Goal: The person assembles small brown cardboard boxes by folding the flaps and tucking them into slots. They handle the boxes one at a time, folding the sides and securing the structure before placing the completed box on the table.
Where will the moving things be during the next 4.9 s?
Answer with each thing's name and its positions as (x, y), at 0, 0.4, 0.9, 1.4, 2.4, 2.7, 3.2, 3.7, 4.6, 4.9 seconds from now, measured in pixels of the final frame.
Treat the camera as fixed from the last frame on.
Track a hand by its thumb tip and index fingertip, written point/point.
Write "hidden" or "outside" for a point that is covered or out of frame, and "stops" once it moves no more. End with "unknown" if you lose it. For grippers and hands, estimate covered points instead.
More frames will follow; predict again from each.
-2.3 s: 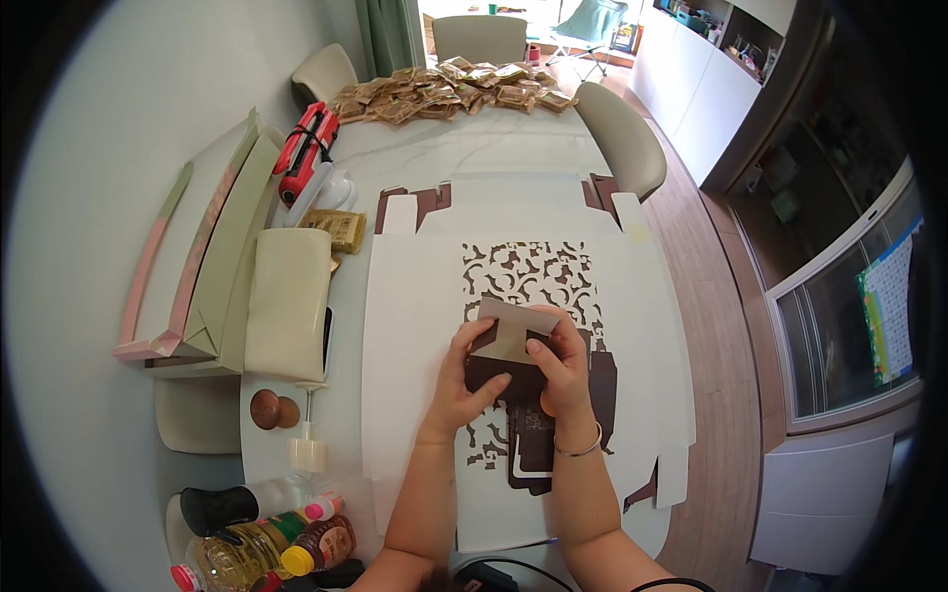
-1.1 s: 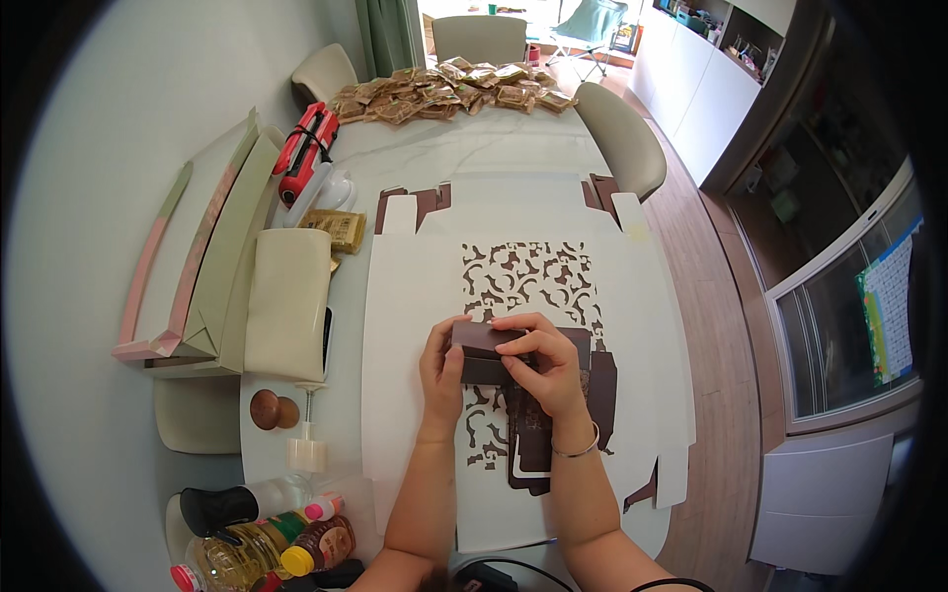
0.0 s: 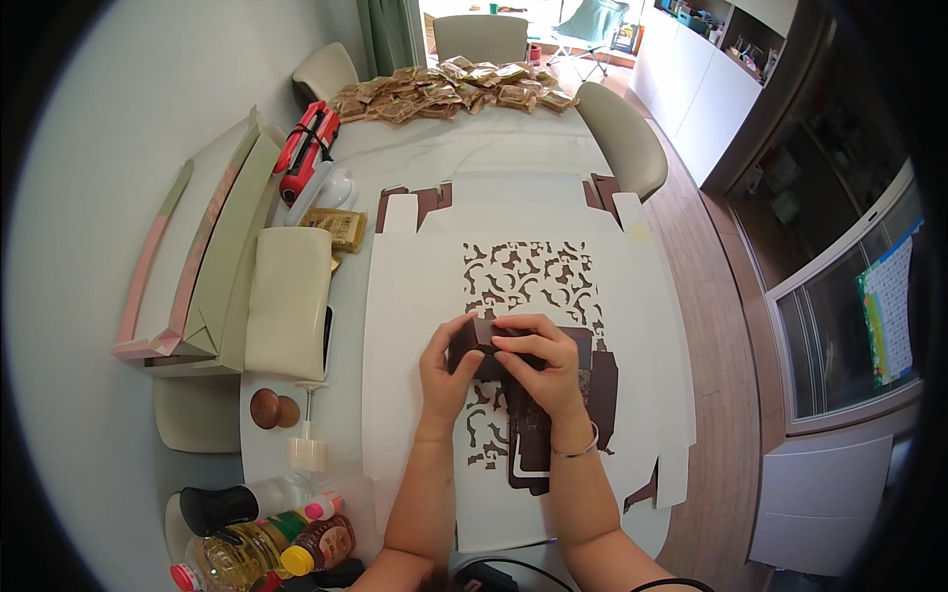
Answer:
small brown box with crescent moon: (486, 349) (484, 346) (485, 346) (479, 339) (477, 345) (480, 339) (484, 330) (486, 324) (479, 310) (480, 310)
left hand: (482, 348)/(472, 318) (499, 351)/(471, 310) (502, 352)/(479, 312) (484, 341)/(463, 306) (438, 333)/(455, 315) (441, 340)/(437, 303) (481, 354)/(438, 292) (459, 333)/(450, 299) (455, 316)/(447, 293) (458, 313)/(447, 292)
right hand: (499, 354)/(497, 341) (506, 346)/(497, 326) (506, 343)/(499, 328) (498, 348)/(489, 332) (492, 355)/(486, 338) (497, 360)/(502, 314) (509, 351)/(521, 292) (514, 338)/(526, 288) (504, 316)/(511, 280) (504, 311)/(510, 277)

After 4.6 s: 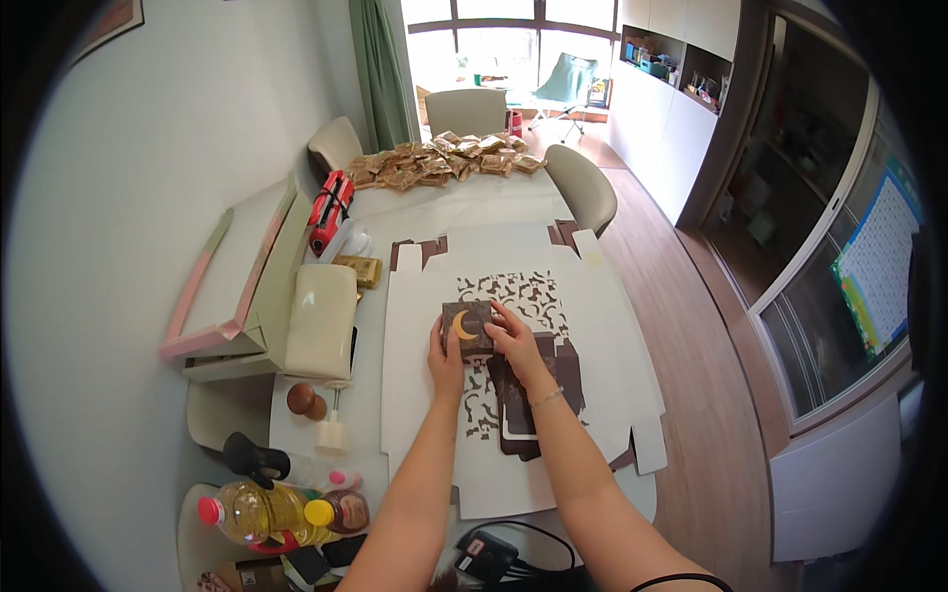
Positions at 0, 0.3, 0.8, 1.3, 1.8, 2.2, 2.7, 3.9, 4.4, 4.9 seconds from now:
small brown box with crescent moon: (468, 327) (469, 328) (470, 327) (469, 328) (468, 326) (471, 324) (468, 323) (436, 334) (315, 294) (383, 331)
left hand: (450, 332)/(443, 318) (452, 330)/(444, 317) (453, 330)/(444, 317) (452, 329)/(446, 317) (451, 328)/(444, 315) (457, 331)/(443, 312) (460, 332)/(439, 311) (423, 345)/(411, 342) (325, 329)/(300, 317) (417, 392)/(395, 379)
right hand: (487, 327)/(491, 303) (487, 326)/(491, 302) (488, 325)/(492, 303) (487, 325)/(491, 302) (488, 324)/(492, 298) (490, 322)/(493, 296) (490, 321)/(492, 298) (459, 346)/(460, 324) (351, 289)/(348, 282) (404, 338)/(411, 337)

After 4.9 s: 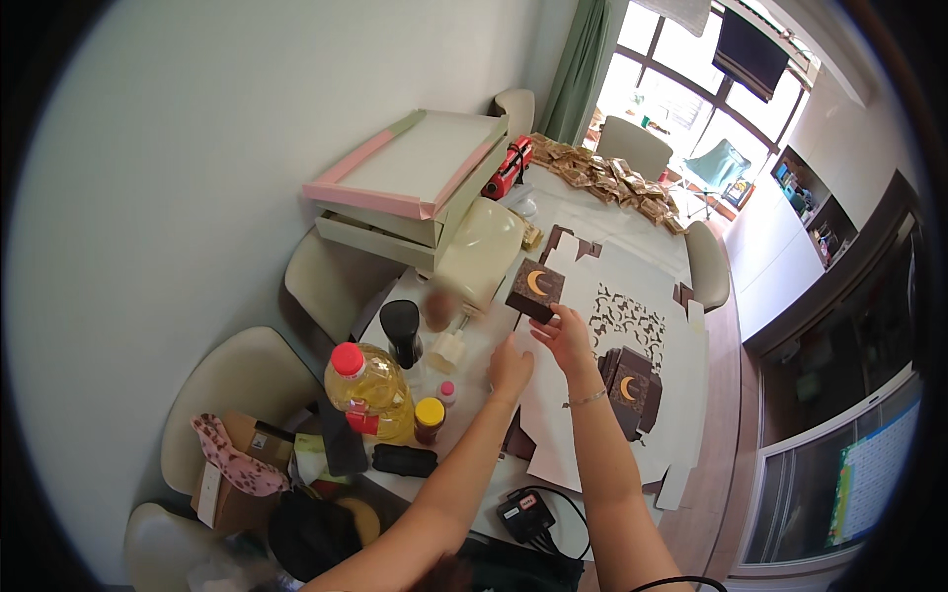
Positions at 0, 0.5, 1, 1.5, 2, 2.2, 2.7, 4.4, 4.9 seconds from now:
small brown box with crescent moon: (536, 289) (528, 306) (537, 324) (491, 325) (471, 331) (469, 328) (457, 320) (464, 326) (464, 326)
cream plastic mooncake press: (450, 345) (450, 345) (475, 301) (515, 228) (389, 274) (395, 287) (395, 274) (418, 282) (418, 282)
left hand: (526, 353)/(510, 332) (489, 338)/(484, 329) (478, 338)/(478, 340) (513, 210)/(508, 174) (391, 273)/(389, 264) (393, 292)/(391, 283) (397, 285)/(395, 273) unknown
right hand: (553, 304)/(552, 306) (543, 319)/(545, 321) (546, 341)/(546, 339) (497, 337)/(508, 329) (477, 346)/(489, 335) (475, 343)/(488, 328) (460, 338)/(477, 328) unknown

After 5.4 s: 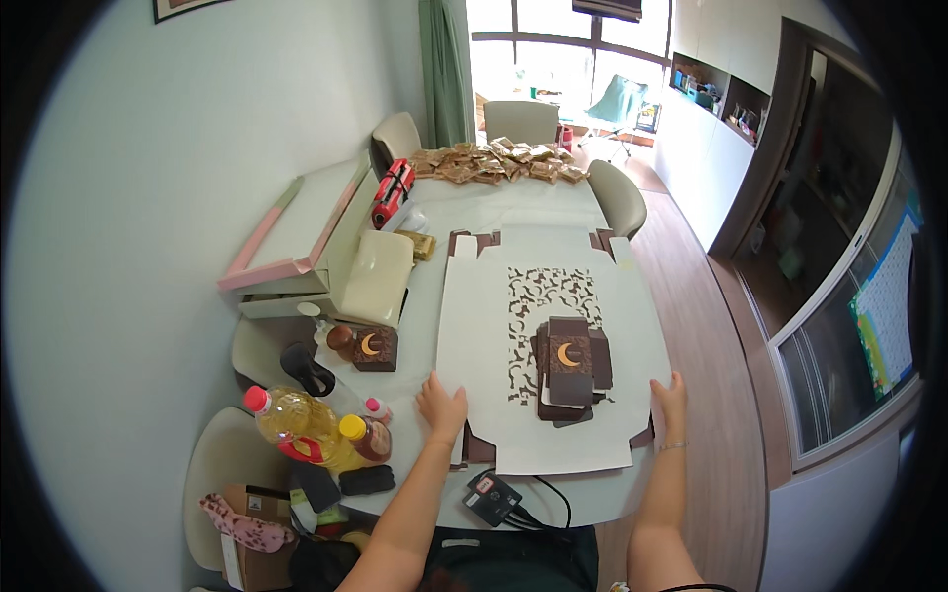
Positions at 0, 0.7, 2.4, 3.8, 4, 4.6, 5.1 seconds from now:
small brown box with crescent moon: (570, 357) (570, 357) (570, 357) (534, 373) (528, 375) (553, 388) (553, 366)
stack of flat brown box blanks: (570, 370) (570, 370) (570, 370) (540, 397) (532, 398) (545, 408) (539, 421)
right hand: (653, 381)/(670, 372) (654, 387)/(665, 381) (614, 348)/(633, 328) (549, 383)/(568, 357) (546, 387)/(567, 361) (575, 392)/(594, 367) (586, 375)/(602, 343)

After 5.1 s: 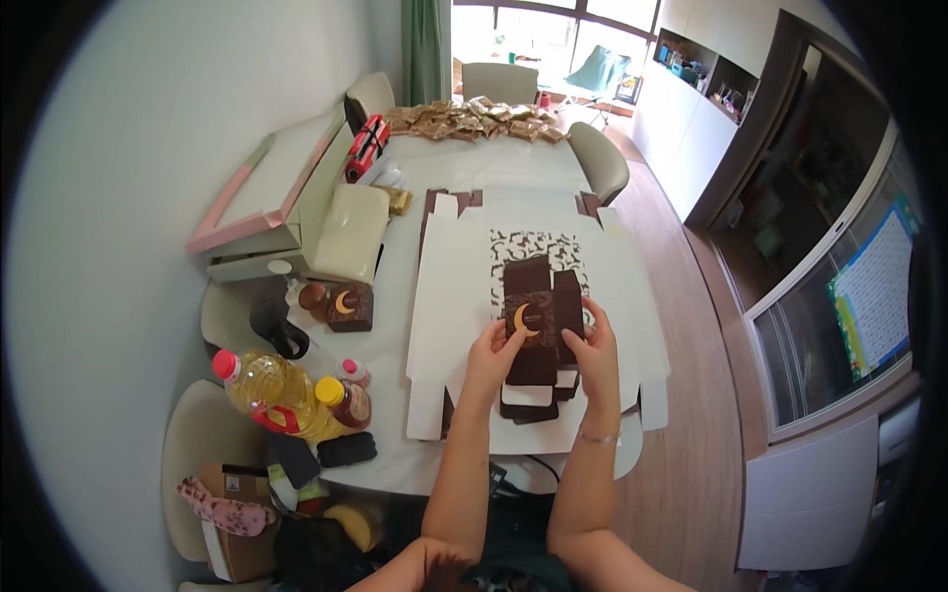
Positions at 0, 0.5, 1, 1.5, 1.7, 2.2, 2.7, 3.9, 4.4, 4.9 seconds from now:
small brown box with crescent moon: (532, 321) (487, 343) (495, 331) (508, 335) (496, 329) (502, 333) (530, 340) (528, 347) (536, 349) (526, 353)
left hand: (529, 332)/(513, 319) (477, 326)/(488, 316) (496, 339)/(493, 321) (506, 337)/(492, 319) (497, 330)/(480, 309) (463, 327)/(469, 305) (520, 353)/(509, 313) (533, 373)/(503, 305) (529, 364)/(518, 317) (538, 373)/(496, 308)
right hand: (567, 331)/(582, 298) (486, 387)/(483, 343) (527, 346)/(530, 323) (537, 343)/(530, 331) (523, 358)/(530, 323) (527, 357)/(538, 316) (581, 331)/(551, 319) (564, 329)/(546, 321) (569, 336)/(563, 317) (558, 335)/(555, 322)

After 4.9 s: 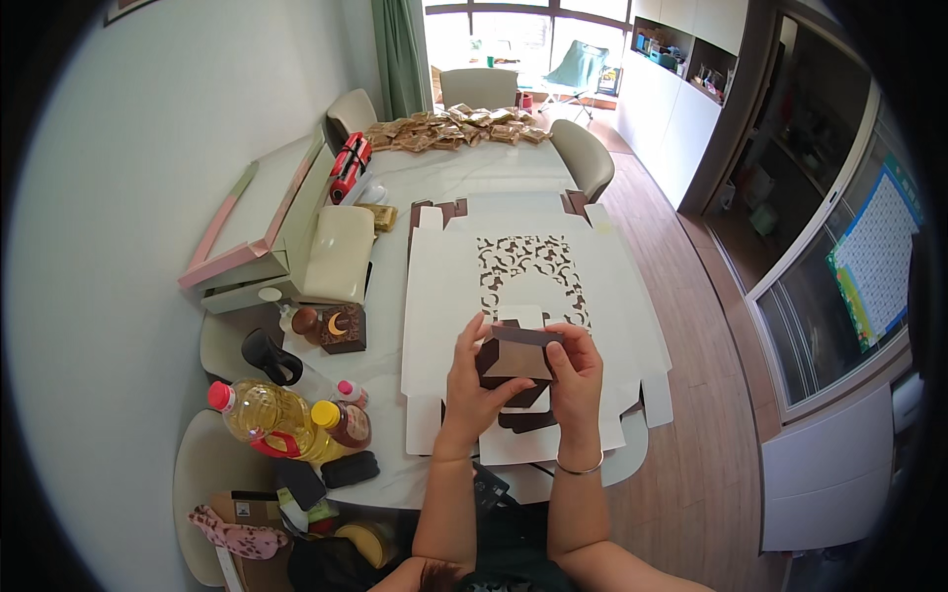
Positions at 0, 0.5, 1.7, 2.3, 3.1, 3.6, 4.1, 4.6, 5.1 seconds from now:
small brown box with crescent moon: (518, 363) (531, 353) (511, 350) (508, 350) (505, 354) (500, 355) (498, 355) (500, 351) (506, 354)
left hand: (534, 381)/(487, 320) (538, 387)/(506, 322) (526, 369)/(487, 323) (521, 366)/(492, 315) (519, 375)/(488, 322) (522, 375)/(487, 321) (515, 374)/(486, 321) (518, 373)/(483, 321) (517, 363)/(500, 314)
right hand: (551, 342)/(548, 328) (577, 334)/(576, 330) (528, 354)/(526, 329) (525, 347)/(519, 327) (513, 361)/(513, 334) (513, 365)/(513, 337) (517, 362)/(513, 343) (511, 364)/(511, 336) (517, 348)/(510, 319)

